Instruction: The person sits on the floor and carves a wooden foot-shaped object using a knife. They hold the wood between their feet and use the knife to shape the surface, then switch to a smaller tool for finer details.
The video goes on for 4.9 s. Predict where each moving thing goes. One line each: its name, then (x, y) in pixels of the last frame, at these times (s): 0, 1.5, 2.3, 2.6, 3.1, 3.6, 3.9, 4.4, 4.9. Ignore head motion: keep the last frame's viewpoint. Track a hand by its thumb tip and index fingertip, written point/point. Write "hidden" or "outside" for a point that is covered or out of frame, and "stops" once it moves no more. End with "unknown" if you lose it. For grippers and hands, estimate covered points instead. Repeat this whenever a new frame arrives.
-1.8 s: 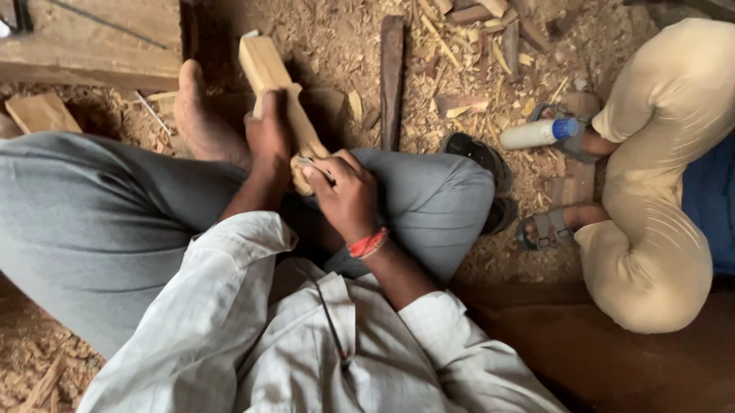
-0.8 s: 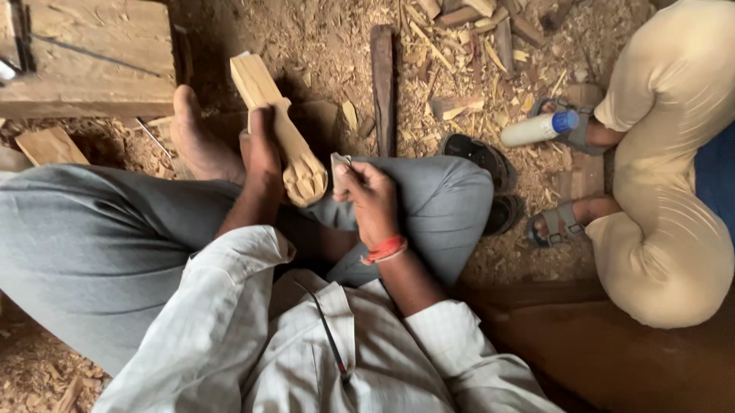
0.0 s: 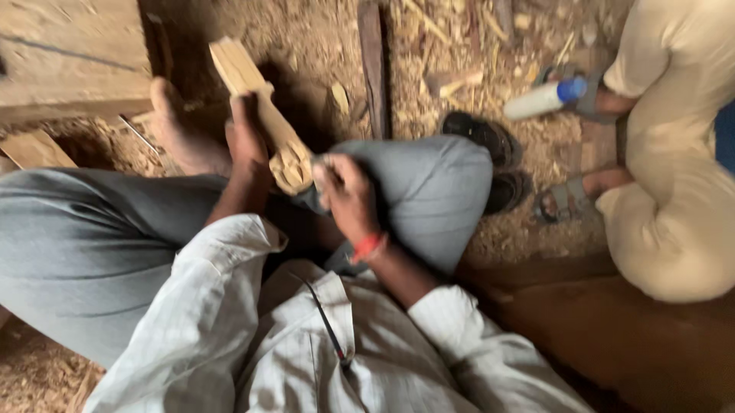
carved wooden paw-shaped foot: (264, 115) (267, 115) (262, 113) (235, 96) (212, 108) (252, 125) (288, 174) (306, 179) (295, 175)
small grey piece of sandpaper: (318, 168) (320, 157) (293, 157) (354, 158) (361, 156) (370, 158) (379, 157) (323, 143) (314, 129)
left hand: (240, 94)/(260, 90) (245, 92)/(265, 91) (249, 102)/(260, 108) (224, 100)/(228, 87) (236, 117)/(193, 102) (269, 124)/(209, 107) (298, 193)/(259, 185) (320, 201)/(303, 194) (331, 206)/(284, 177)
right hand: (319, 166)/(318, 162) (319, 167)/(324, 157) (314, 177)/(316, 169) (339, 161)/(340, 154) (378, 161)/(370, 153) (386, 164)/(375, 153) (379, 169)/(369, 160) (324, 145)/(328, 140) (291, 107)/(299, 101)

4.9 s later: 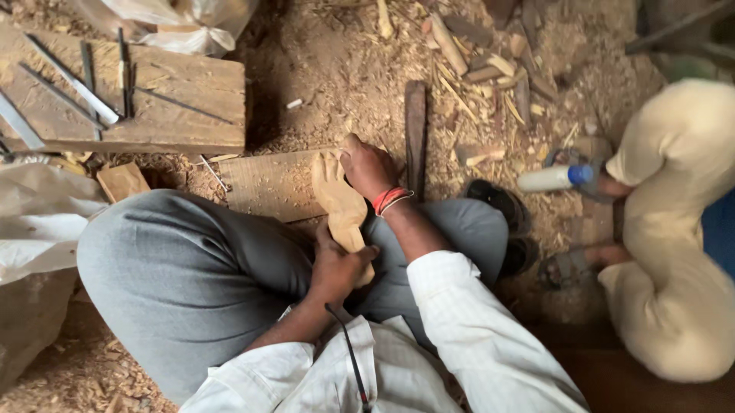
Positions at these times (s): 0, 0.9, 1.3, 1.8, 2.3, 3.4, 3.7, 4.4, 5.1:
carved wooden paw-shaped foot: (343, 213) (346, 202) (346, 192) (348, 194) (349, 197) (356, 202) (358, 211) (352, 200) (352, 217)
small grey piece of sandpaper: (363, 172) (351, 148) (351, 151) (355, 153) (353, 155) (363, 139) (369, 151) (376, 152) (382, 154)
left hand: (375, 248)/(330, 213) (373, 245)/(330, 208) (371, 241)/(332, 206) (372, 240)/(335, 209) (375, 240)/(338, 209) (376, 245)/(342, 215) (378, 251)/(344, 220) (352, 261)/(350, 213) (355, 252)/(359, 229)
right hand: (347, 151)/(354, 146) (352, 155)/(359, 150) (355, 160)/(360, 156) (354, 158)/(357, 153) (352, 153)/(358, 145) (358, 142)/(364, 139) (361, 140)/(363, 135) (389, 148)/(383, 139) (378, 158)/(377, 149)

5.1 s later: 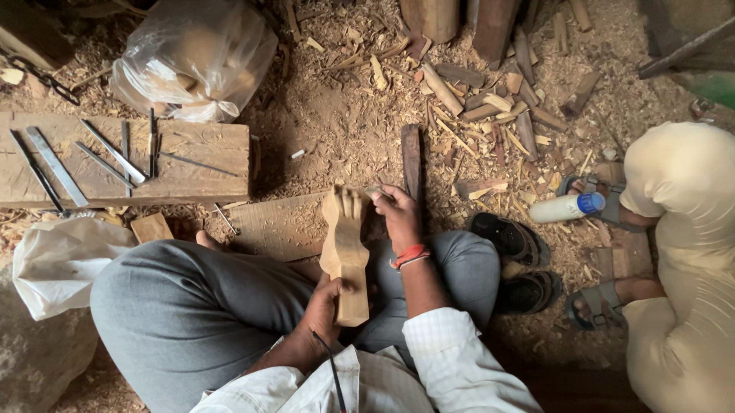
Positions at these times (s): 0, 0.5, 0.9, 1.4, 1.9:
small grey piece of sandpaper: (373, 190) (341, 199) (335, 195) (359, 207) (351, 215)
right hand: (368, 194)/(368, 186) (344, 205)/(342, 199) (339, 201)/(337, 196) (345, 201)/(350, 196) (349, 206)/(353, 203)

